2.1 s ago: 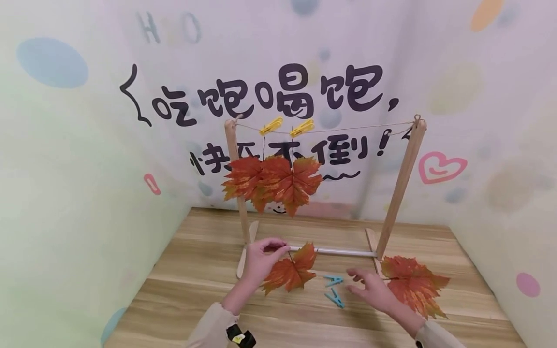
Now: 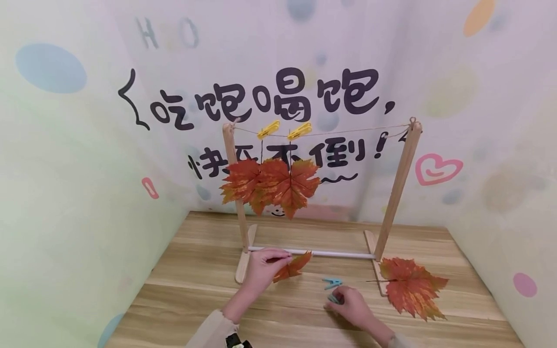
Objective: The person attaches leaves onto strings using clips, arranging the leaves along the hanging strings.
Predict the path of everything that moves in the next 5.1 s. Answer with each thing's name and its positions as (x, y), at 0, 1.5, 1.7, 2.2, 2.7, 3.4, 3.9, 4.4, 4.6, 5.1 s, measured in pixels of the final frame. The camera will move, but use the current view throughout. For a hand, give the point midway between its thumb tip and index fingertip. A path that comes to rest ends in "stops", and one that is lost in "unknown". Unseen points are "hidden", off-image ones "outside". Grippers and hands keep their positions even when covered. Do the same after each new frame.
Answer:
red-orange maple leaf: (292, 267) (306, 263) (311, 258) (316, 248) (324, 244) (329, 228) (336, 214) (337, 202) (334, 199) (332, 192)
blue clothespin: (334, 299) (356, 240) (359, 234) (363, 217) (365, 208) (371, 201) (369, 191) (366, 180) (364, 172) (362, 146)
left hand: (291, 256) (312, 236) (315, 230) (323, 217) (327, 208) (335, 189) (341, 173) (340, 155) (337, 151) (336, 146)
right hand: (327, 300) (351, 243) (354, 237) (359, 220) (360, 209) (364, 197) (365, 186) (365, 174) (365, 165) (365, 138)

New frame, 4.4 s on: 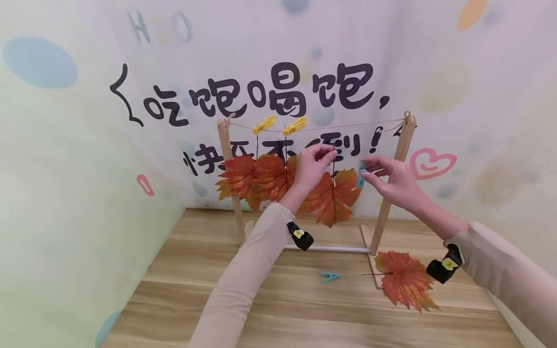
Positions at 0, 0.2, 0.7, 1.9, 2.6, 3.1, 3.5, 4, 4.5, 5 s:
red-orange maple leaf: (332, 197) (330, 194) (328, 187) (329, 183) (329, 181) (329, 180) (327, 179) (328, 180) (322, 184) (321, 181)
blue clothespin: (361, 175) (360, 167) (357, 141) (345, 117) (342, 119) (339, 121) stops
left hand: (336, 151) (332, 146) (331, 141) (330, 138) (330, 137) (331, 138) (331, 138) (330, 139) (327, 141) (325, 145)
right hand: (361, 169) (360, 160) (360, 133) (352, 111) (350, 112) (347, 113) (344, 115) (345, 115) (352, 115) (366, 131)

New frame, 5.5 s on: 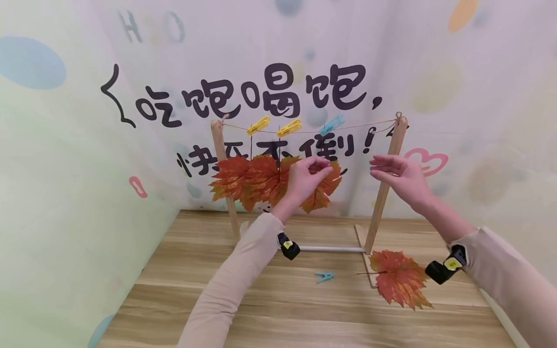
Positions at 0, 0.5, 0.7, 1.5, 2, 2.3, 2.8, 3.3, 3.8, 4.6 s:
left hand: (330, 166) (335, 183) (339, 192) (347, 225) (349, 247) (349, 257) (350, 271) stops
right hand: (370, 166) (388, 201) (391, 214) (397, 251) (396, 261) (395, 265) (400, 271) (395, 276) (394, 278) (395, 273)

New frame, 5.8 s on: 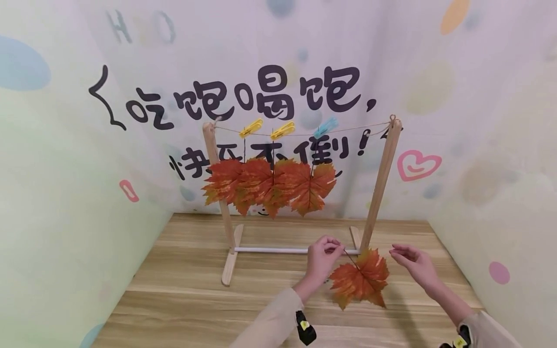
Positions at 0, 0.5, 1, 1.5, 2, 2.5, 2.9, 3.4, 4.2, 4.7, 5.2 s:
red-orange maple leaf: (360, 277) (331, 289) (303, 282) (280, 280) (274, 287) (272, 289) (275, 290) (279, 280) (306, 269) (320, 255) (329, 243)
blue clothespin: (318, 279) (318, 279) (318, 279) (318, 279) (318, 279) (317, 280) (317, 281) (325, 282) (356, 252) (370, 228) (374, 209)
left hand: (341, 245) (327, 247) (301, 245) (277, 242) (268, 249) (267, 252) (271, 252) (278, 244) (307, 226) (327, 211) (337, 198)
right hand: (390, 251) (379, 249) (356, 258) (333, 270) (315, 277) (309, 281) (309, 282) (317, 283) (347, 248) (361, 225) (367, 206)

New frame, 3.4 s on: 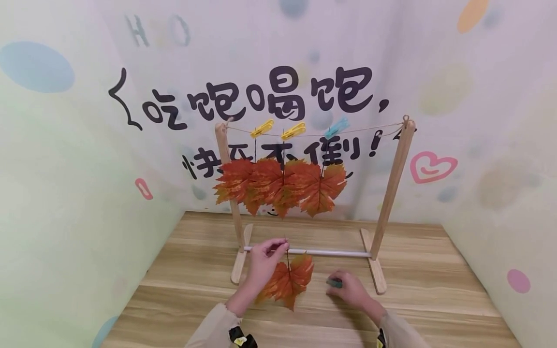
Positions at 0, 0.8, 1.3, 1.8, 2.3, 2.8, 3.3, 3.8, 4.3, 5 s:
red-orange maple leaf: (288, 280) (315, 270) (330, 256) (339, 245) (338, 230) (349, 222) (352, 215) (358, 202) (363, 193) (366, 191)
blue clothespin: (334, 283) (365, 249) (378, 224) (383, 206) (386, 199) (386, 185) (389, 178) (398, 154) (398, 129) (385, 114)
left hand: (287, 243) (316, 226) (337, 212) (347, 199) (348, 192) (358, 174) (360, 162) (368, 150) (368, 139) (369, 136)
right hand: (326, 285) (357, 250) (372, 227) (378, 208) (380, 203) (382, 190) (385, 181) (396, 152) (399, 123) (389, 110)

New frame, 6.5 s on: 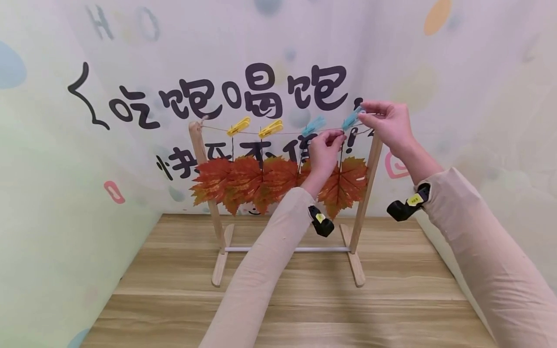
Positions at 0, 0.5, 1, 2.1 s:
red-orange maple leaf: (342, 185) (342, 184) (334, 183) (328, 181)
left hand: (343, 134) (345, 133) (342, 137) (306, 176)
right hand: (358, 111) (357, 109) (362, 109) (367, 168)

